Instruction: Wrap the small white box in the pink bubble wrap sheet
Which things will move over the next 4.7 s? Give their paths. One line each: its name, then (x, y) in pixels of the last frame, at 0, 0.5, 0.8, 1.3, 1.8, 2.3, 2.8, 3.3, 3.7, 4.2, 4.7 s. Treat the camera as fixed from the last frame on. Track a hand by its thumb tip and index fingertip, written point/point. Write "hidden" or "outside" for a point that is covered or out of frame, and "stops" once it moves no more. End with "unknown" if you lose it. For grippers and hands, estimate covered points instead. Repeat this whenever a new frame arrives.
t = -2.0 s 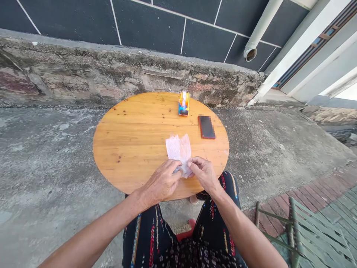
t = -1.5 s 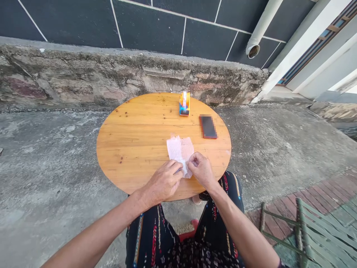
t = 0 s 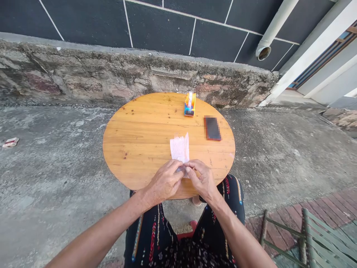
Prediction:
left hand: (180, 176)/(186, 175) (181, 175)/(186, 174) (180, 176)/(186, 176) (181, 174)/(185, 177) (176, 173)/(182, 169) (180, 168)/(183, 164) (181, 168)/(184, 164) (181, 168)/(185, 163) (183, 166)/(187, 162) (181, 166)/(186, 156) (183, 166)/(189, 161)
right hand: (188, 168)/(182, 167) (189, 175)/(184, 167) (189, 176)/(185, 167) (188, 172)/(185, 169) (190, 182)/(179, 175) (189, 174)/(182, 171) (190, 174)/(184, 174) (195, 154)/(189, 152) (192, 147)/(187, 150) (180, 150)/(182, 156) (188, 150)/(182, 151)

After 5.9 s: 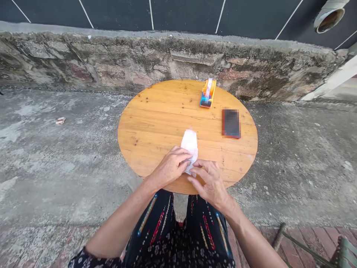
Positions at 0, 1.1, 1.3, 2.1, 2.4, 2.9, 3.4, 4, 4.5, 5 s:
small white box: hidden hidden hidden (187, 169) (187, 168) (187, 166) (186, 160) (187, 156) (186, 160) (186, 160)
left hand: (190, 161)/(197, 158) (189, 159)/(196, 161) (189, 159)/(196, 160) (187, 157)/(190, 164) (186, 156)/(188, 164) (183, 162)/(188, 151) (187, 163)/(192, 153) (185, 158)/(189, 154) (176, 146)/(180, 147) (181, 147)/(177, 153)
right hand: (190, 176)/(190, 171) (192, 172)/(188, 167) (193, 171)/(188, 165) (192, 170)/(187, 162) (192, 169)/(187, 162) (192, 168)/(189, 163) (189, 161)/(188, 158) (190, 158)/(187, 150) (189, 166)/(186, 153) (190, 166)/(185, 154)

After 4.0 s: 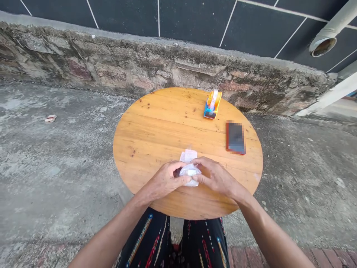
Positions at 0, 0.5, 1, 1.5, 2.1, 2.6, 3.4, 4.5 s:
small white box: (190, 175) (189, 178) (189, 178) (190, 177) (189, 169) (188, 164) (190, 172) (190, 173)
left hand: (189, 178)/(192, 172) (179, 163)/(183, 163) (184, 163)/(179, 170) (183, 165)/(178, 170) (178, 163)/(173, 167) (182, 165)/(184, 157) (186, 170)/(189, 163) (185, 171)/(187, 163)
right hand: (194, 177)/(190, 167) (192, 185)/(189, 171) (193, 185)/(189, 172) (191, 187)/(188, 172) (189, 178)/(188, 168) (188, 166)/(189, 154) (194, 180)/(194, 167) (197, 158)/(194, 155)

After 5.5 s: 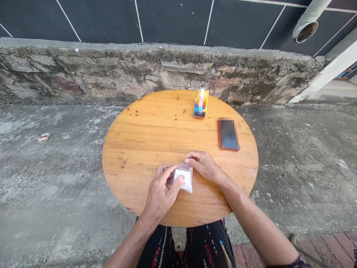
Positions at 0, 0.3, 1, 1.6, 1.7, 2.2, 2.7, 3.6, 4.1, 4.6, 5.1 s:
left hand: (180, 176)/(179, 167) (179, 180)/(180, 173) (184, 182)/(188, 175) (186, 181)/(190, 175) (186, 181)/(190, 175) (185, 182)/(187, 174) (185, 182)/(184, 176) (185, 182)/(185, 179) (180, 188)/(175, 168) (181, 186)/(175, 162) (182, 188)/(177, 164)
right hand: (186, 160)/(186, 165) (186, 159)/(186, 163) (186, 161)/(186, 166) (185, 163)/(185, 171) (186, 164)/(185, 173) (191, 176)/(180, 174) (193, 178)/(182, 172) (197, 184)/(185, 179) (206, 194)/(208, 177) (188, 187)/(192, 160) (190, 188)/(194, 160)

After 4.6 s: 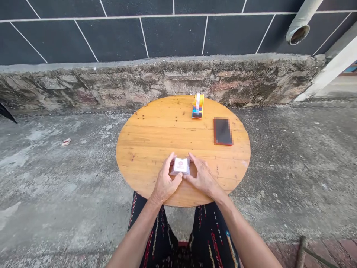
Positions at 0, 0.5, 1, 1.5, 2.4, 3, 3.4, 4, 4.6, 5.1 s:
left hand: (179, 173)/(174, 154) (179, 175)/(175, 154) (180, 173)/(176, 154) (168, 165)/(169, 154) (157, 174)/(155, 162) (165, 174)/(165, 167) (158, 173)/(160, 165) (166, 176)/(168, 167) (178, 180)/(175, 162) (177, 175)/(177, 162)
right hand: (185, 175)/(188, 152) (187, 175)/(190, 152) (187, 177)/(188, 155) (195, 160)/(194, 148) (222, 182)/(217, 168) (233, 174)/(221, 168) (231, 174)/(220, 167) (224, 177)/(216, 168) (200, 170)/(197, 163) (190, 173)/(188, 164)

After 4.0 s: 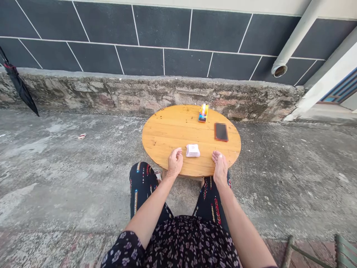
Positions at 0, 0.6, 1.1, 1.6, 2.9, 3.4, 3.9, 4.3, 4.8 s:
left hand: (181, 155)/(182, 149) (189, 159)/(188, 146) (189, 155)/(189, 147) (185, 142)/(186, 139) (193, 152)/(195, 146) stops
right hand: (221, 155)/(216, 152) (206, 150)/(203, 148) (199, 150)/(198, 146) (204, 143)/(201, 140) (196, 138)/(195, 139) (193, 139)/(194, 142) stops

